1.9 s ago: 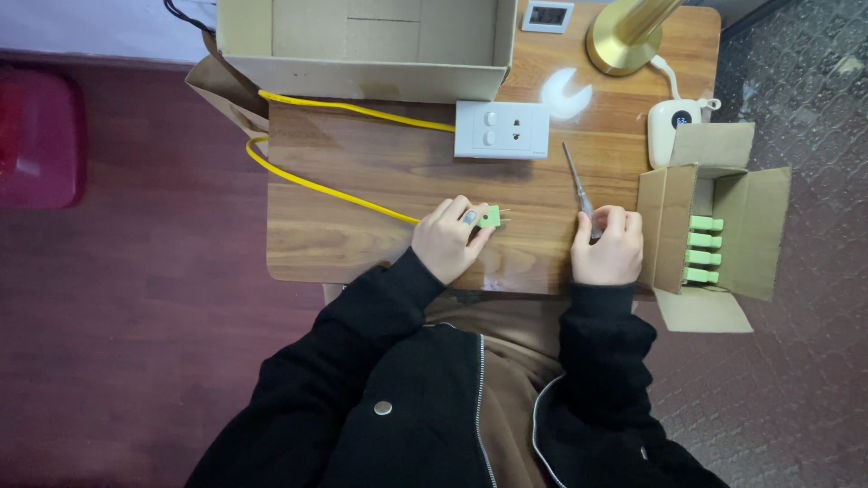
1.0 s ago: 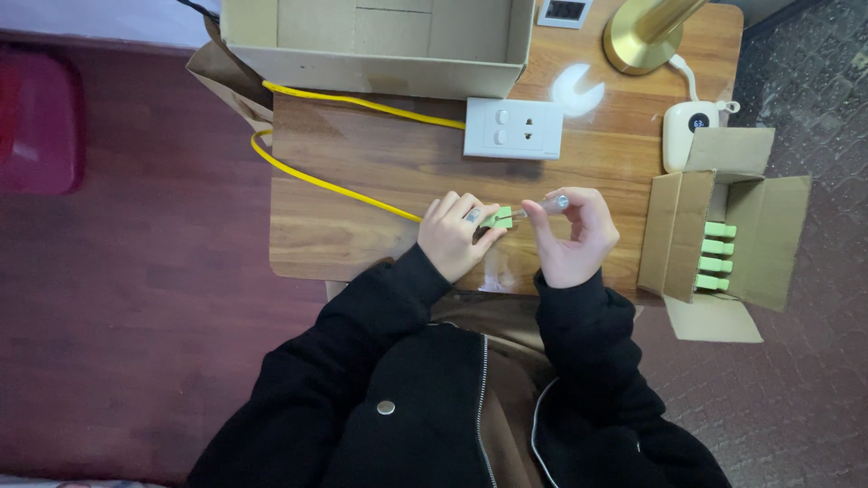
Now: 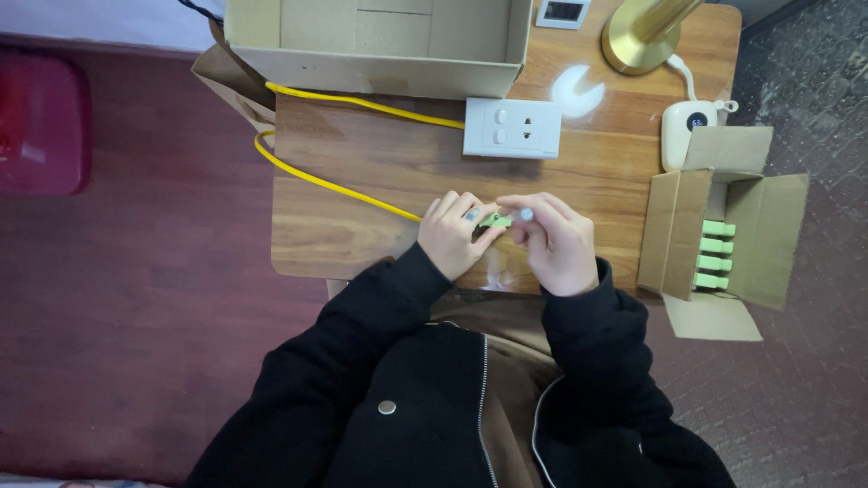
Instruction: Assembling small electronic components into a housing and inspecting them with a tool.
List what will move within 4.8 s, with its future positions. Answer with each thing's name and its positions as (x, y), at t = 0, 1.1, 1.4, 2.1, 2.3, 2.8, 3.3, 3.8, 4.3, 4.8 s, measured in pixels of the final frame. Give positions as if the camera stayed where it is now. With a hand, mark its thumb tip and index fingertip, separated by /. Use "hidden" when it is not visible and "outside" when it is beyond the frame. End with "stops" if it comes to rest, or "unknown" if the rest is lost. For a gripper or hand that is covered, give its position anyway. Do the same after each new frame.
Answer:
right hand: (514, 209)/(501, 208) (512, 213)/(510, 204) (499, 228)/(521, 207) (499, 225)/(521, 210) (522, 211)/(504, 204) (511, 218)/(510, 210) (499, 231)/(522, 214) (513, 220)/(511, 191) (505, 218)/(505, 193) (516, 216)/(522, 194)

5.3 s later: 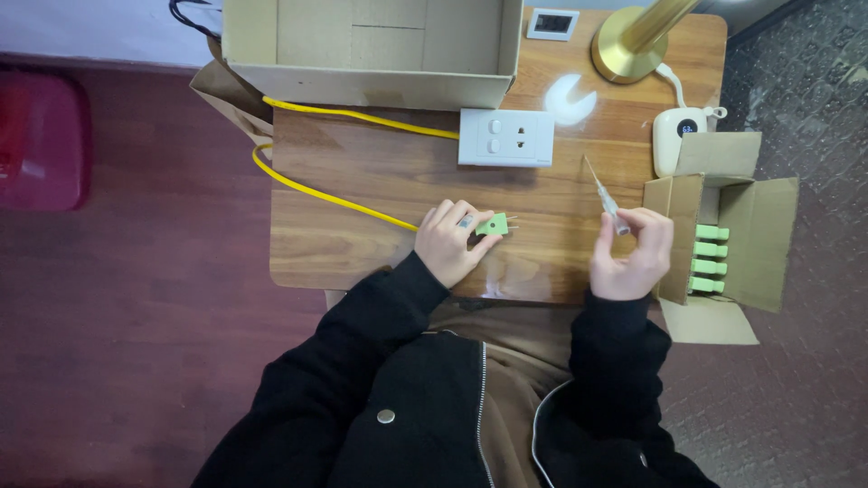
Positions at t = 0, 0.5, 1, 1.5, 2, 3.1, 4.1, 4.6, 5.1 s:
clear-handled tester screwdriver: (605, 198) (590, 188) stops
green plug housing cover: (494, 224) (492, 223) (500, 221) (493, 236) (492, 234) (511, 203) (533, 202) stops
left hand: (498, 236)/(489, 216) (494, 237)/(490, 213) (498, 236)/(496, 211) (486, 252)/(491, 222) (467, 240)/(466, 235) stops
right hand: (607, 213)/(618, 215) (583, 223)/(588, 209) (528, 232)/(525, 221) (497, 247)/(499, 225) (499, 246)/(498, 223) (523, 214)/(519, 203) (514, 229)/(513, 226) (527, 220)/(527, 220) (522, 236)/(520, 234)

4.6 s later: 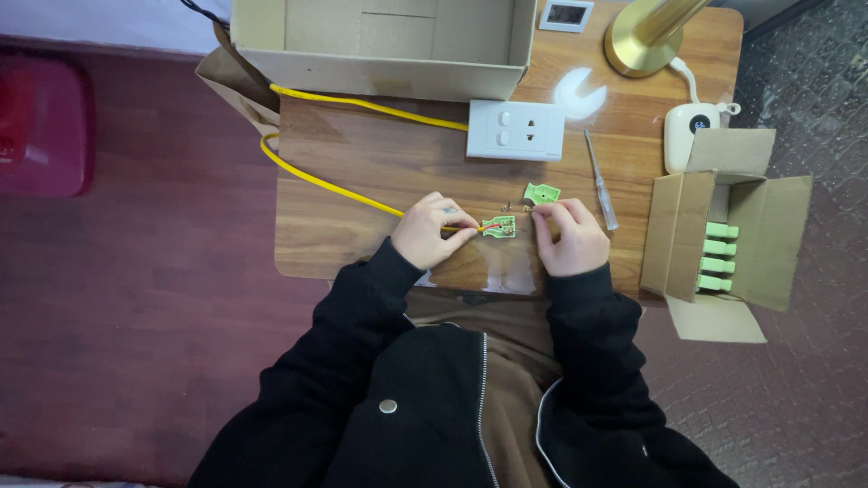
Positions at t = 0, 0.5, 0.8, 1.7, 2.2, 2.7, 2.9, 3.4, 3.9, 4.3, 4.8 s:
yellow cable: (327, 186) (328, 187) (328, 186) (327, 187) (329, 187) (340, 183) (349, 172) stops
metal plug prong: (517, 232) (517, 232) (517, 232) (522, 214) (523, 210) (523, 210) (523, 210) (523, 210) (526, 211) (519, 225) (514, 233)
left hand: (473, 233)/(472, 230) (473, 233)/(471, 230) (473, 233)/(471, 230) (472, 234)/(471, 230) (461, 237)/(472, 230) (478, 195)/(483, 192) (504, 181)/(507, 180) (488, 181)/(488, 176) (497, 242)/(495, 215) stops
right hand: (535, 214)/(535, 214) (530, 230)/(528, 228) (522, 235)/(521, 232) (531, 225)/(529, 220) (511, 235)/(511, 217) (511, 236)/(513, 217) (511, 236)/(513, 217) (511, 237)/(513, 217) (537, 217)/(536, 215) (528, 227)/(529, 226) (520, 230)/(522, 232)

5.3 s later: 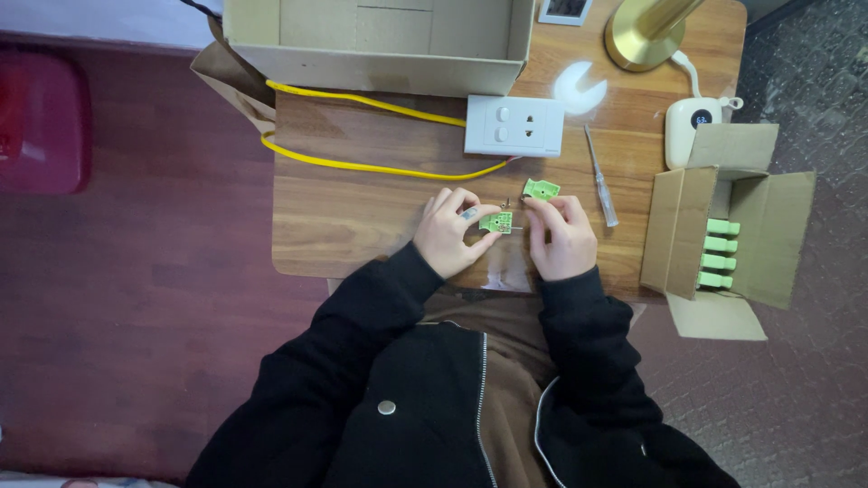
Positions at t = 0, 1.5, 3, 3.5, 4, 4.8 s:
green plug housing cover: (542, 190) (538, 192) (500, 225) stops
metal plug prong: (525, 198) (515, 218) hidden hidden hidden (522, 223)
left hand: (496, 234)/(497, 212) (497, 234)/(498, 212) (491, 240)/(499, 205) (490, 240)/(497, 210) (495, 238)/(502, 218) (500, 211)/(498, 208)
right hand: (532, 211)/(528, 204) (539, 204)/(545, 184) (504, 241)/(506, 214) (503, 239)/(503, 215) (511, 242)/(509, 221) (510, 236)/(516, 218)

